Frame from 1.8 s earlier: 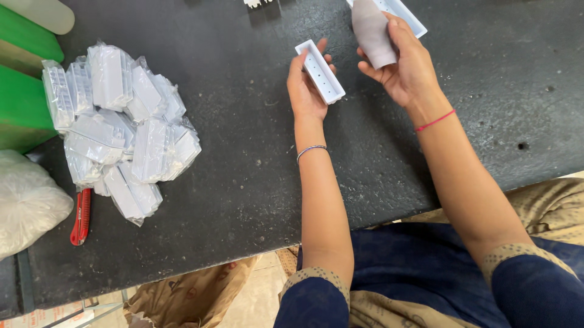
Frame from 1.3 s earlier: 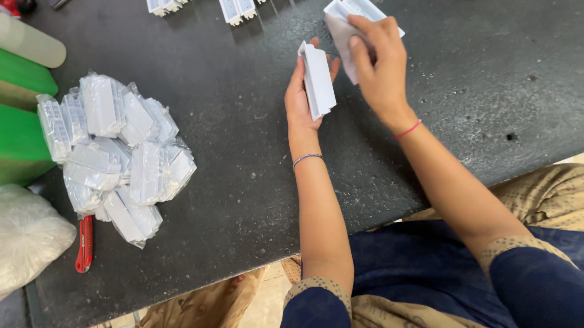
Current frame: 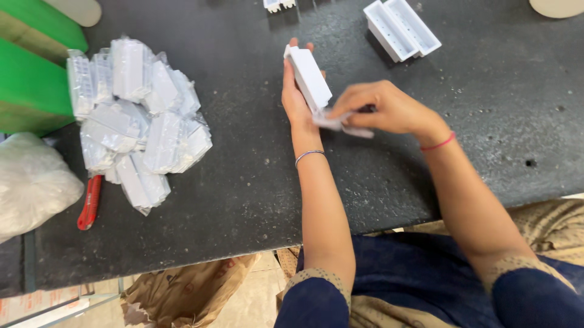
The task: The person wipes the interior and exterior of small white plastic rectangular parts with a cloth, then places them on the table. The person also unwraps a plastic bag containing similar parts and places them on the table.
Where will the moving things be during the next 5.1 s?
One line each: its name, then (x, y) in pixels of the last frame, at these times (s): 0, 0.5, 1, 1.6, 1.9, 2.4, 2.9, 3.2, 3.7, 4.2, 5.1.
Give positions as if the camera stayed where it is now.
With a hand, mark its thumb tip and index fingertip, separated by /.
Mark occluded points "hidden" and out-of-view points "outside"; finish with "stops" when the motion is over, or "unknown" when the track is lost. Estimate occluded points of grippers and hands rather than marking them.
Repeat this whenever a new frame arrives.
grey wiping cloth: (338, 122) (376, 61) (390, 44) (380, 48) (377, 48) (387, 46) (392, 46) (388, 48) (381, 52) (391, 45) (351, 59)
white plastic rectangular part: (308, 78) (332, 79) (358, 86) (359, 89) (359, 90) (363, 85) (356, 82) (351, 79) (354, 78) (348, 76) (334, 55)
left hand: (285, 63)/(294, 43) (311, 51)/(326, 32) (352, 57)/(359, 48) (362, 65)/(361, 51) (362, 64)/(360, 52) (351, 61)/(358, 51) (335, 60)/(346, 50) (329, 57)/(341, 51) (330, 56)/(344, 50) (324, 55)/(329, 50) (328, 58)/(328, 39)
right hand: (350, 122)/(335, 113) (379, 62)/(375, 41) (393, 46)/(395, 23) (382, 55)/(382, 33) (377, 58)/(378, 36) (388, 52)/(390, 30) (391, 48)/(398, 28) (389, 48)/(394, 29) (381, 53)/(386, 34) (391, 46)/(396, 28) (359, 81)/(348, 56)

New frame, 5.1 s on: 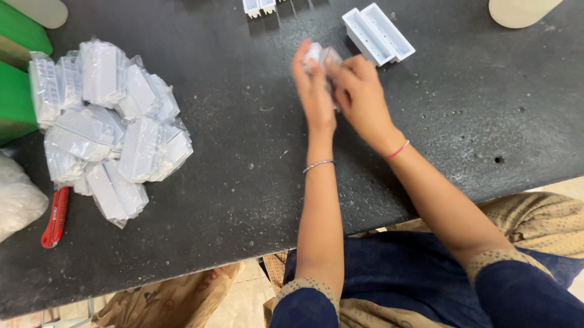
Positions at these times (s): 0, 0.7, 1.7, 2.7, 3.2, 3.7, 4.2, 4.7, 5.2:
grey wiping cloth: (331, 64) (340, 79) (343, 75) (403, 26) (377, 41) (362, 51) (327, 105) (376, 50) (322, 116)
white plastic rectangular part: (315, 60) (260, 76) (234, 4) stops
white plastic rectangular part: (368, 38) (368, 38) (368, 38) (363, 60) (347, 67) (335, 80) (290, 67) (324, 74) (292, 73)
left hand: (309, 63)/(308, 44) (247, 76)/(219, 68) (237, 14)/outside (324, 57)/(324, 60) (317, 64)/(336, 49) (336, 66)/(348, 50) (293, 61)/(302, 37) (327, 57)/(332, 35) (289, 56)/(286, 36)
right hand: (339, 85)/(328, 61) (344, 83)/(338, 66) (348, 75)/(341, 58) (405, 25)/(409, 11) (382, 45)/(382, 27) (364, 57)/(364, 40) (333, 102)/(325, 90) (380, 46)/(381, 28) (329, 110)/(316, 98)

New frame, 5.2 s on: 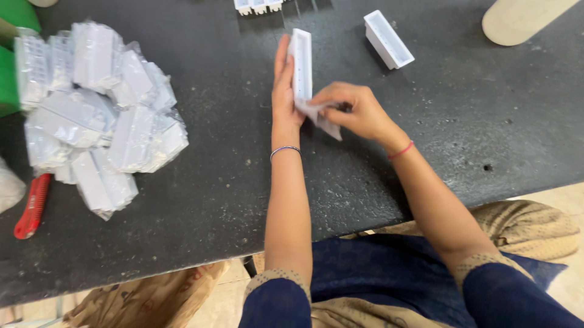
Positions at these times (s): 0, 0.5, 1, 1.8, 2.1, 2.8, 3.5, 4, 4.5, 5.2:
grey wiping cloth: (319, 117) (367, 60) (311, 111) (334, 126) (337, 108) (371, 47) (335, 96) (345, 84) (343, 83) (395, 41)
white plastic rectangular part: (302, 67) (340, 79) (323, 71) (301, 74) (307, 72) (359, 84) (257, 63) (236, 61) (222, 28) outside
left hand: (290, 56)/(287, 36) (332, 63)/(339, 50) (308, 64)/(315, 50) (293, 63)/(309, 48) (292, 61)/(309, 51) (361, 76)/(351, 50) (250, 63)/(218, 51) (241, 79)/(209, 65) (229, 42)/(212, 44) (249, 45)/(213, 23)
right hand: (327, 112)/(315, 99) (371, 59)/(373, 39) (332, 117)/(316, 106) (341, 126)/(325, 120) (345, 106)/(333, 95) (374, 59)/(377, 32) (341, 97)/(331, 81) (350, 84)/(342, 66) (350, 82)/(341, 65) (403, 42)/(407, 24)

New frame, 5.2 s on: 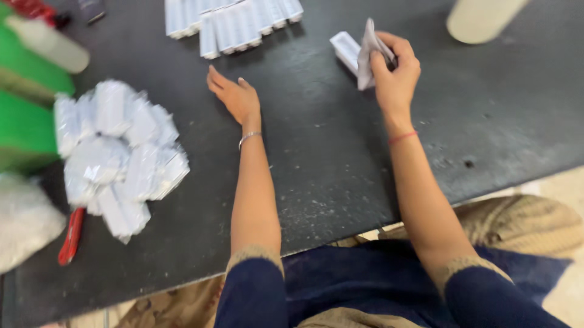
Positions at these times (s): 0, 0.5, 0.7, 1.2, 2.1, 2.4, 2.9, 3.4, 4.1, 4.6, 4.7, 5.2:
grey wiping cloth: (370, 55) (402, 37) (407, 26) (386, 42) (318, 85) (283, 138) (304, 119) (322, 96) (310, 140) (337, 80) (336, 80) (308, 146)
white plastic rectangular part: (347, 51) (355, 57) (344, 54) (249, 119) (297, 121) (268, 108) (285, 118) (262, 114) (259, 110) (282, 109) (288, 111) (245, 112)
left hand: (243, 77)/(209, 63) (387, 63)/(338, 44) (353, 51)/(326, 37) (251, 97)/(259, 79) (306, 87)/(318, 82) (269, 86)/(280, 79) (291, 86)/(299, 80) (264, 84)/(277, 75) (250, 102)/(258, 88) (296, 84)/(306, 63) (307, 81)/(318, 59) (252, 83)/(262, 59)
right hand: (377, 54)/(378, 38) (410, 37)/(417, 18) (414, 25)/(417, 6) (392, 39)/(394, 23) (326, 90)/(316, 73) (302, 139)/(284, 134) (318, 117)/(301, 110) (330, 94)/(317, 84) (318, 133)/(301, 131) (343, 78)/(335, 61) (343, 79)/(334, 61) (319, 142)/(297, 140)

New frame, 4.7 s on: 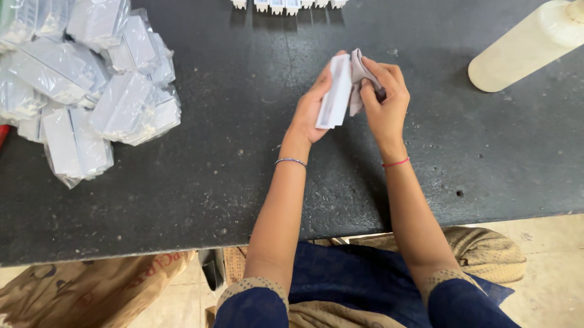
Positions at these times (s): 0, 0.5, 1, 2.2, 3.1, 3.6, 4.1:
grey wiping cloth: (360, 80) (315, 136) (354, 88) (363, 81) (350, 78) (332, 119) (307, 119)
white plastic rectangular part: (334, 91) (291, 71) (296, 74) (340, 97) (340, 106) (278, 77) (270, 84)
left hand: (329, 71)/(343, 54) (272, 52)/(289, 32) (277, 54)/(298, 34) (342, 80)/(337, 59) (327, 79)/(339, 63) (252, 62)/(256, 48) (244, 77)/(263, 65)
right hand: (367, 82)/(365, 61) (326, 135)/(306, 126) (360, 86)/(354, 71) (369, 83)/(369, 64) (348, 92)/(350, 70) (332, 118)/(326, 105) (316, 123)/(306, 109)

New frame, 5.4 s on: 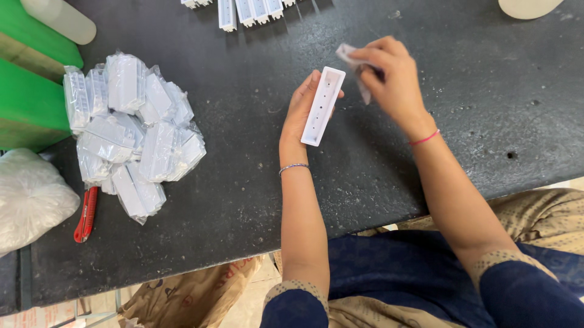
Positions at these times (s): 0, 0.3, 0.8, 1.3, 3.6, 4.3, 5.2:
grey wiping cloth: (356, 67) (365, 64) (413, 38) (327, 88) hidden (455, 24) (483, 19)
white plastic rectangular part: (323, 106) (320, 99) (293, 78) (304, 73) (231, 13) stops
clear bag of white plastic parts: (160, 151) (160, 151) (160, 151) (160, 151) (160, 151) (217, 111) (348, 85)
left hand: (315, 72)/(334, 81) (306, 69)/(326, 74) (270, 71)/(293, 63) (278, 72)/(290, 59) (212, 120)/(165, 113) (217, 119)/(205, 114) (348, 101)/(335, 80)
right hand: (366, 67)/(355, 52) (376, 61)/(365, 44) (426, 41)/(419, 23) (332, 103)/(328, 89) unknown

